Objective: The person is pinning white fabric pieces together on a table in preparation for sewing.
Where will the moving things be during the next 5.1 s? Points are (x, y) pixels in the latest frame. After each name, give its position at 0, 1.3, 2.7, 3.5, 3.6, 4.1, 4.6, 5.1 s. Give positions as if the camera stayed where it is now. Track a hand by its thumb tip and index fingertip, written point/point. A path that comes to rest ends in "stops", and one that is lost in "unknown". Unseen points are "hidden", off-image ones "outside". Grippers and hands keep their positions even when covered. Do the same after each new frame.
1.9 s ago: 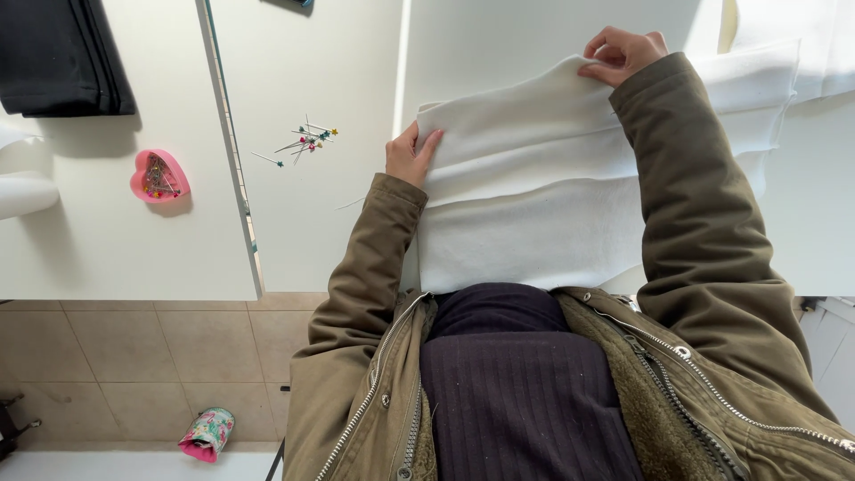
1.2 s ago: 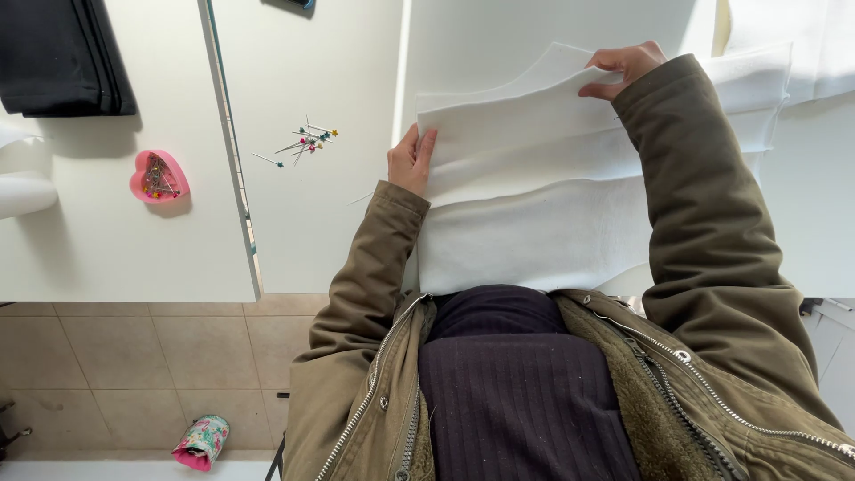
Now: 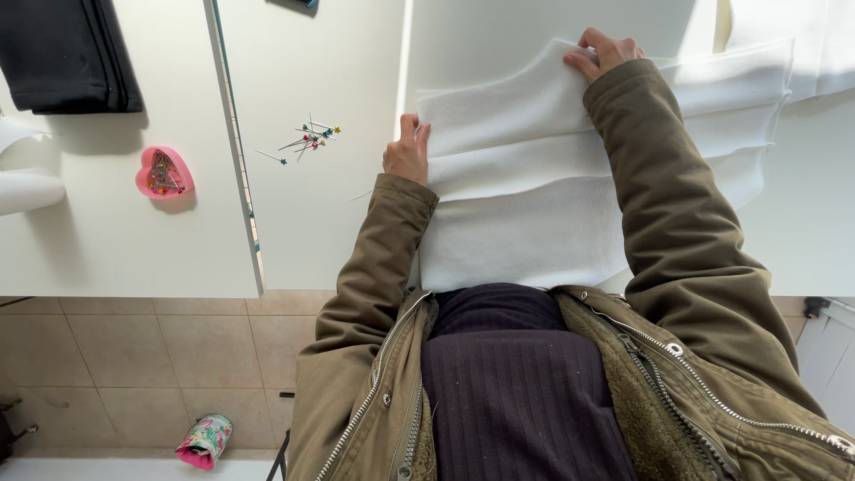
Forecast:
white fabric pieces: (574, 168) (519, 209) (519, 209) (549, 155) stops
yellow-headed pin: (329, 128) (329, 128) (448, 103) hidden hidden hidden hidden hidden
left hand: (427, 125)/(415, 124) (350, 238)/(311, 215) (394, 142)/(380, 110) (422, 94)/(421, 89) (420, 89)/(421, 93) (417, 91)/(420, 100) (417, 93)/(420, 102) (425, 103)/(424, 96)
right hand: (566, 58)/(583, 49) (339, 108)/(342, 93) (444, 115)/(450, 115) (437, 98)/(443, 93) (433, 101)/(440, 98) (431, 109)/(435, 99) (433, 103)/(435, 98) (437, 97)/(444, 93)

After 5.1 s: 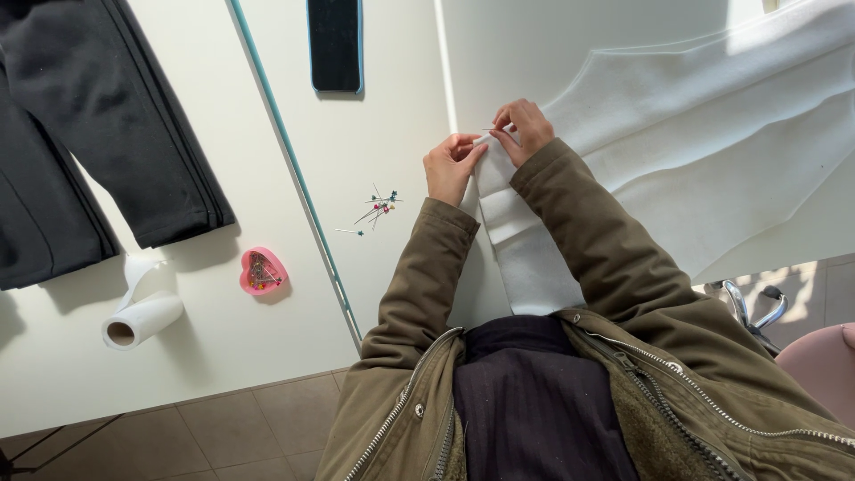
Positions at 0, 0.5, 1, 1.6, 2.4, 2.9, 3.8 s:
white fabric pieces: (648, 171) (651, 177) (648, 179) (626, 190) (629, 179) (659, 178) (690, 162)
teal-headed pin: (387, 196) (387, 196) (387, 196) (387, 196) (389, 196) (389, 187) (553, 140)
left hand: (483, 144)/(479, 138) (482, 141)/(479, 137) (482, 146)/(479, 145) (480, 147)/(477, 145) (497, 138)/(484, 121) (504, 142)/(490, 128) (528, 134)/(524, 125)
right hand: (492, 136)/(500, 131) (495, 175)/(505, 176) (496, 173)/(500, 175) (488, 163)/(498, 152) (406, 193)/(404, 184) (415, 176)/(409, 169) (558, 143)/(559, 141)

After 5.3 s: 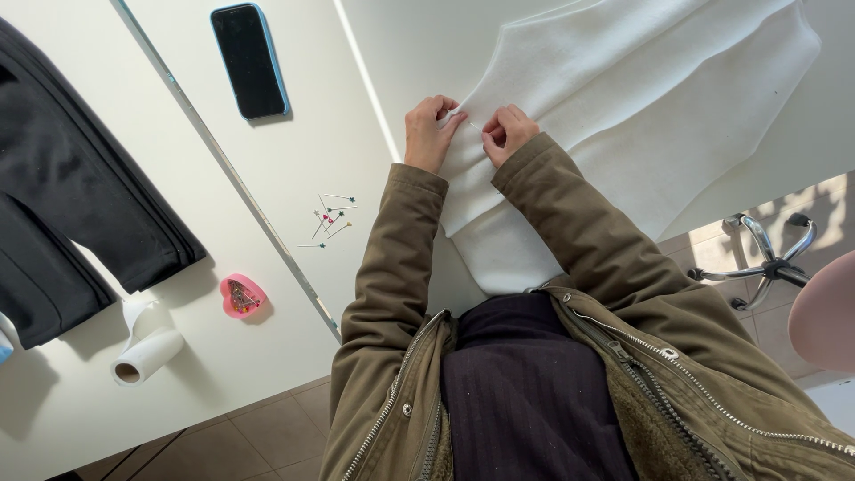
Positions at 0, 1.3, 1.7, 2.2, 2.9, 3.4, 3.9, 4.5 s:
white fabric pieces: (608, 134) (607, 139) (588, 134) (566, 159) (566, 159) (581, 133) (584, 123) (583, 118)
green-headed pin: (339, 196) (339, 196) (339, 196) (343, 197) (393, 130) (524, 24) (521, 25) (526, 13)
left hand: (464, 113)/(454, 107) (462, 121)/(463, 116) (444, 123)/(445, 99) (481, 171)/(464, 130) (475, 172)/(459, 134) (514, 139)/(476, 89) (523, 125)/(478, 86) (523, 125)/(493, 83)
right hand: (484, 134)/(489, 132) (476, 139)/(483, 136) (472, 142)/(476, 121) (351, 195)/(352, 184) (403, 128)/(405, 122) (514, 30)/(517, 21) (510, 37)/(518, 26) (510, 23)/(523, 12)

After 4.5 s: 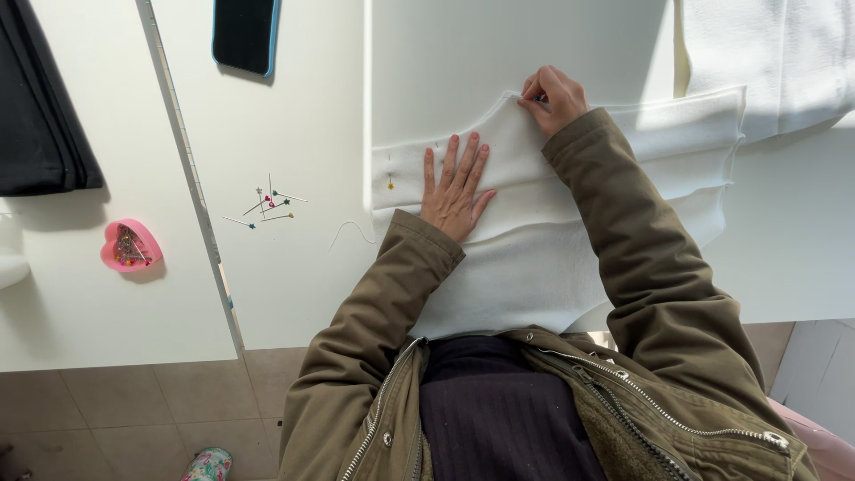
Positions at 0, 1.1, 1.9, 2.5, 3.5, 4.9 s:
green-headed pin: (537, 98) (533, 123) (529, 124) (527, 116) stops
dark green-headed pin: (287, 196) (287, 196) (287, 196) (287, 196) (303, 192) (444, 213)
left hand: (497, 193)/(486, 147) (520, 101)/(514, 98) (516, 102)/(511, 99) (510, 103)/(510, 91) (298, 186)/(298, 188) (445, 205)/(439, 202)
right hand: (520, 99)/(535, 96) (535, 126)/(545, 131) (535, 132)/(540, 128) (528, 131)/(538, 122) (477, 240)/(489, 228) (452, 209)/(446, 202)

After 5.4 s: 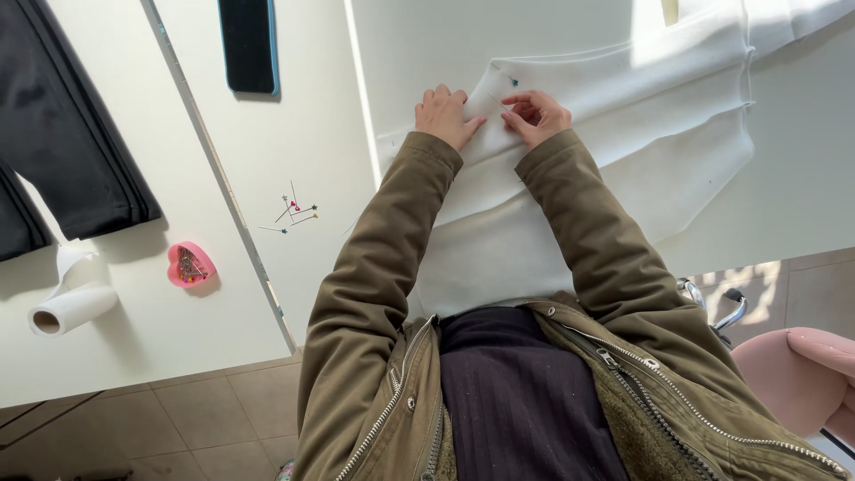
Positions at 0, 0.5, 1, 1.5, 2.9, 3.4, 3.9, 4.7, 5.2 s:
white fabric pieces: (561, 174) (563, 170) (564, 177) (564, 181) (547, 264) (547, 264) (547, 264) (541, 202) (593, 203)
dark green-headed pin: (505, 110) (495, 124) (491, 125) (495, 126) hidden (556, 47) stops
left hand: (482, 121)/(464, 103) (474, 95)/(472, 91) (483, 104)/(481, 97) (481, 107)/(483, 101) (350, 464)/(331, 448) (304, 473)/outside (334, 430)/(273, 465) (444, 305)/(439, 291) (401, 238)/(408, 217)
right hand: (504, 114)/(505, 105) (497, 126)/(504, 126) stops

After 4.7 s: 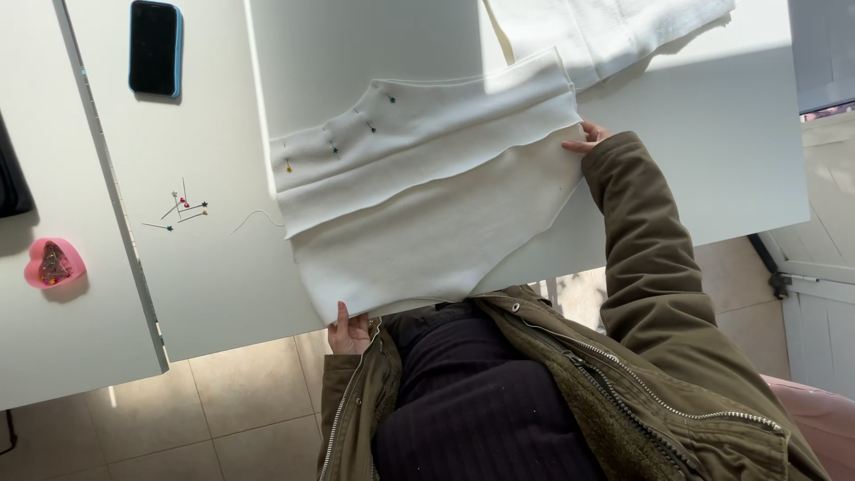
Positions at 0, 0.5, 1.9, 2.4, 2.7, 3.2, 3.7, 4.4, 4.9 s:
white fabric pieces: (427, 194) (436, 145) (432, 153) (428, 156) (426, 158) (427, 156) (429, 153) (426, 156) (378, 140)
left hand: (341, 303)/(339, 292) (265, 182)/(279, 170) (307, 175)/(283, 168) (295, 178)/(291, 182) (296, 179)/(293, 184) (295, 178)/(295, 184) (296, 175)/(296, 179) (300, 184)/(291, 178) (261, 167)/(267, 170)
right hand: (561, 147)/(563, 123) (615, 81)/(605, 75) (533, 254)/(525, 243) (537, 252)/(522, 239) (536, 253)/(522, 238) (536, 252)/(524, 237) (537, 250)/(524, 235) (558, 260)/(553, 265) (360, 200)/(350, 187)

